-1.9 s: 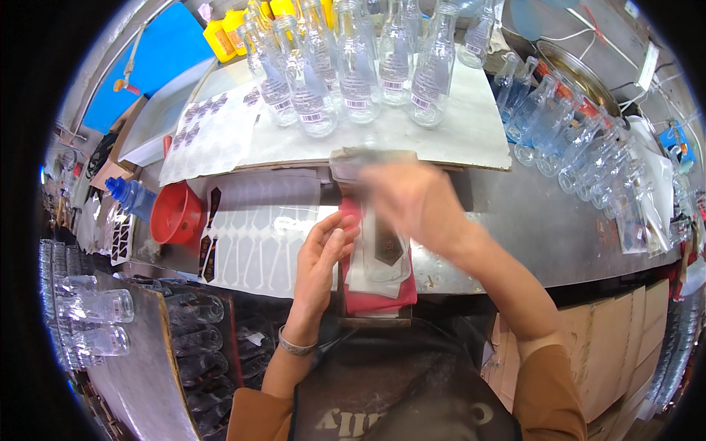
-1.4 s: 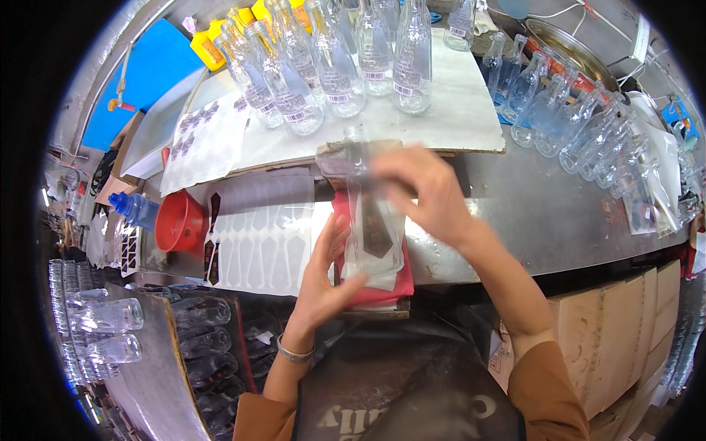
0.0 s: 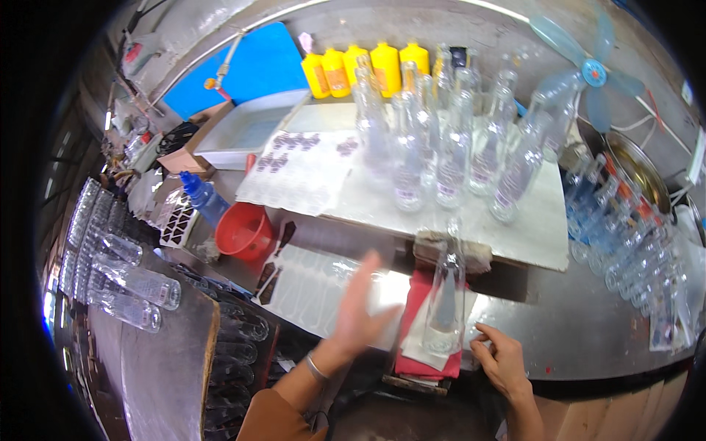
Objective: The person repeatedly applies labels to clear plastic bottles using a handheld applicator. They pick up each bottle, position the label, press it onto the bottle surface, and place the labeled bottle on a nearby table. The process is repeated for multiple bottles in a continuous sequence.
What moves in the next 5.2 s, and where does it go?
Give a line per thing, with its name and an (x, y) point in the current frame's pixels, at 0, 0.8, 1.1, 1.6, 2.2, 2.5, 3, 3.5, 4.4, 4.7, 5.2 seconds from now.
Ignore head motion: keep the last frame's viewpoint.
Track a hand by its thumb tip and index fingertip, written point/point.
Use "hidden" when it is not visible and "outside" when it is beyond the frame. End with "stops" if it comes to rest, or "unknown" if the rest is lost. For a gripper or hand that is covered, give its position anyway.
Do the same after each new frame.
black squeegee applicator: hidden (496, 368) (500, 369) (493, 367) hidden hidden hidden hidden (466, 348) (471, 346) (482, 282)
clear barcode label: hidden (285, 179) (285, 179) (284, 179) (285, 192) (280, 201) (434, 299) (446, 311) stops
left hand: (394, 303)/(376, 257) (266, 194)/(252, 189) (249, 222)/(251, 226) (304, 189)/(289, 176) (294, 218)/(286, 197) (277, 208)/(277, 205) (417, 321)/(430, 289) (433, 318)/(443, 289) stops
right hand: (476, 344)/(478, 328) (497, 334)/(498, 320) (502, 335)/(502, 323) (494, 337)/(497, 323) (451, 365)/(474, 322) (446, 354)/(466, 319) (444, 354)/(462, 318) (461, 315)/(467, 293) (453, 312)/(457, 295) (465, 302)/(462, 294) (484, 289)/(488, 272)

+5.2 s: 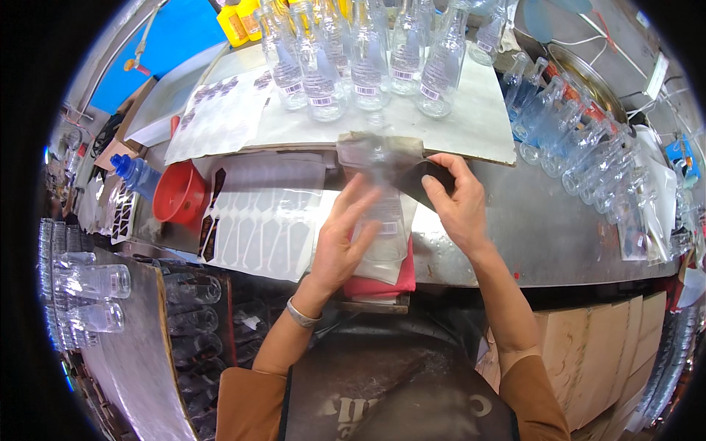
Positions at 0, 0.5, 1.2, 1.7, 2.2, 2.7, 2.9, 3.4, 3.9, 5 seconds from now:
clear bottle: (382, 204) (388, 199) (389, 201) (378, 203) (370, 204) (373, 203) (381, 206) (373, 189) (449, 194) (490, 40)
black squeegee applicator: (419, 180) (384, 246) (379, 161) (368, 251) (408, 184) (364, 225) (375, 188) (419, 163) (497, 158) hidden
clear barcode label: (385, 215) (388, 207) (390, 212) (379, 215) (371, 217) (380, 221) (384, 222) hidden hidden hidden
left hand: (376, 225)/(377, 189) (380, 267)/(345, 206) (386, 268)/(332, 209) (374, 268)/(329, 207) (366, 270)/(327, 210) (379, 268)/(332, 213) (384, 270)/(337, 209) (383, 206)/(357, 172) (399, 258)/(364, 191) (365, 231)/(364, 192)
right hand: (422, 186)/(423, 168) (400, 250)/(389, 236) (379, 183)/(374, 176) (385, 240)/(383, 228) (423, 200)/(422, 184) (372, 233)/(367, 227) (387, 199)/(383, 187) (433, 141)/(421, 135) (468, 152)/(474, 143) (510, 62)/(520, 56)

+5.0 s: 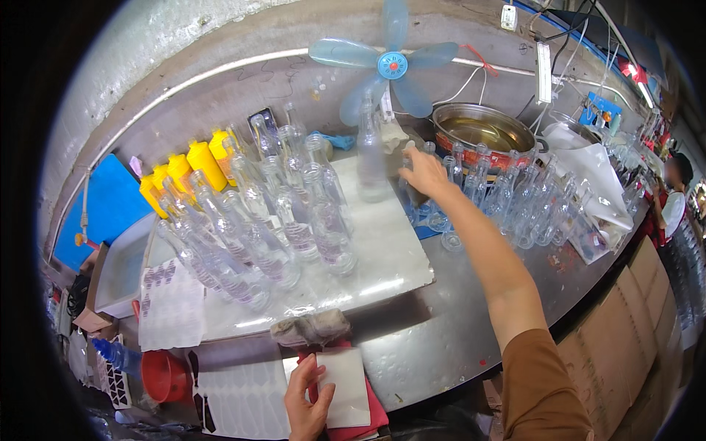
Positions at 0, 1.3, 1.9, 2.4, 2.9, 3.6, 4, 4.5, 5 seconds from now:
clear bottle: (410, 190) (333, 376) (332, 368) (341, 360) (341, 360) (341, 360) (339, 363) (335, 369) (331, 369)
black squeegee applicator: hidden hidden hidden hidden hidden (422, 413) (390, 408) hidden hidden
black tie-shaped label: (193, 364) (193, 364) (193, 364) (191, 366) (218, 395) (253, 414) (268, 434) (294, 417) (331, 390)
left hand: (327, 388)/(313, 359) (350, 420)/(306, 385) (351, 413)/(317, 384) (225, 377)/(196, 371) (255, 408)/(221, 400) (288, 436)/(266, 417) (263, 431)/(270, 429) (339, 396)/(340, 389) (329, 379)/(318, 347)
right hand: (399, 164)/(407, 149) (362, 398)/(357, 376) (364, 406)/(356, 379) (408, 376)/(402, 362) (411, 377)/(407, 367) (401, 386)/(396, 377) (374, 416)/(365, 376) (368, 414)/(360, 380) (342, 391)/(341, 356)

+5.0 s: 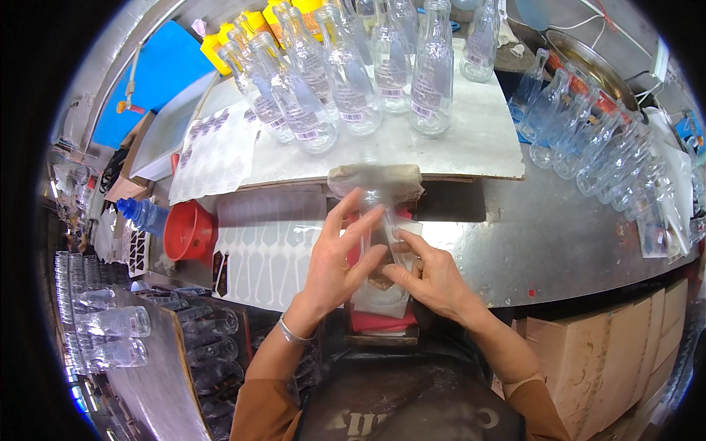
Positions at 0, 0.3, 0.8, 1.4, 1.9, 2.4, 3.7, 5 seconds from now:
black squeegee applicator: hidden hidden hidden (429, 318) (427, 317) (433, 316) (452, 282) (379, 272)
black tie-shaped label: (381, 262) (383, 259) (384, 261) (383, 261) (382, 259) (384, 261) (383, 262) (384, 248)
left hand: (379, 250)/(380, 208) (383, 251)/(382, 209) (377, 277)/(358, 226) (375, 274)/(363, 232) (376, 274)/(365, 232) (373, 272)/(365, 232) (375, 244)/(374, 205) (320, 233)/(318, 205)
right hand: (389, 269)/(399, 230) (389, 271)/(399, 233) (399, 275)/(405, 245) (401, 270)/(402, 245) (398, 270)/(402, 245) (407, 263)/(401, 246) (460, 227)/(438, 236) (397, 294)/(385, 286)

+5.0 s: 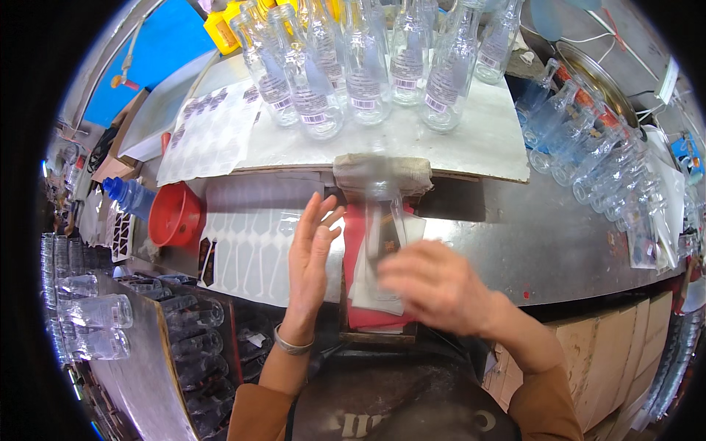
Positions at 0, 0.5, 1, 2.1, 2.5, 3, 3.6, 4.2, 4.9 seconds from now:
black squeegee applicator: (383, 268) (380, 292) (431, 272) (435, 240) (381, 163) (398, 176) (404, 169) (409, 162) (404, 196)
black tie-shaped label: (387, 240) (387, 240) (387, 256) (389, 253) (389, 251) (390, 250) (380, 256) (387, 251) (384, 249)
left hand: (320, 224)/(317, 193) (310, 218)/(319, 198) (381, 192)/(365, 197) (362, 186)/(383, 203) (322, 206)/(346, 207) (352, 270)/(339, 227) (385, 300)/(348, 234) (389, 298)/(352, 235) (384, 293)/(343, 235)
right hand: (400, 291)/(390, 283) (394, 301)/(385, 293) (449, 267)/(433, 254) (415, 183)/(406, 210) (404, 168)/(391, 145) (394, 196)/(392, 187) (418, 323)/(408, 317) (412, 175)/(408, 152) (411, 220)/(408, 203)

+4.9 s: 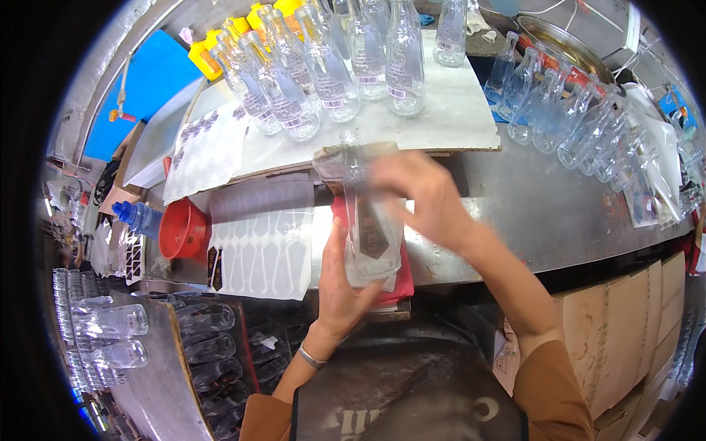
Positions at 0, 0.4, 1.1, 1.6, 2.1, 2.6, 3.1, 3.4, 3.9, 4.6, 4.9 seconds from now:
black squeegee applicator: (375, 176) (428, 272) hidden hidden hidden hidden hidden hidden hidden hidden hidden
clear barcode label: hidden hidden hidden (197, 122) (208, 124) (207, 148) (200, 168) (200, 168) (211, 168) (342, 206) (358, 232)
left hand: (377, 276)/(329, 221) (393, 273)/(337, 212) (373, 273)/(349, 231) (254, 205)/(223, 188) (233, 128)/(217, 130) (230, 160)/(217, 155) (177, 237)/(179, 245) (167, 191)/(171, 193) (228, 190)/(221, 174) (376, 261)/(358, 211) (358, 255)/(361, 223)
right hand: (385, 197)/(379, 181) (410, 231)/(392, 241) (394, 270)/(398, 244) (436, 247)/(434, 229) (446, 229)/(445, 220) (454, 237)/(450, 226) (462, 238)/(457, 228) (467, 237)/(462, 226) (444, 255)/(442, 239) (390, 278)/(395, 231) (399, 265)/(400, 230)

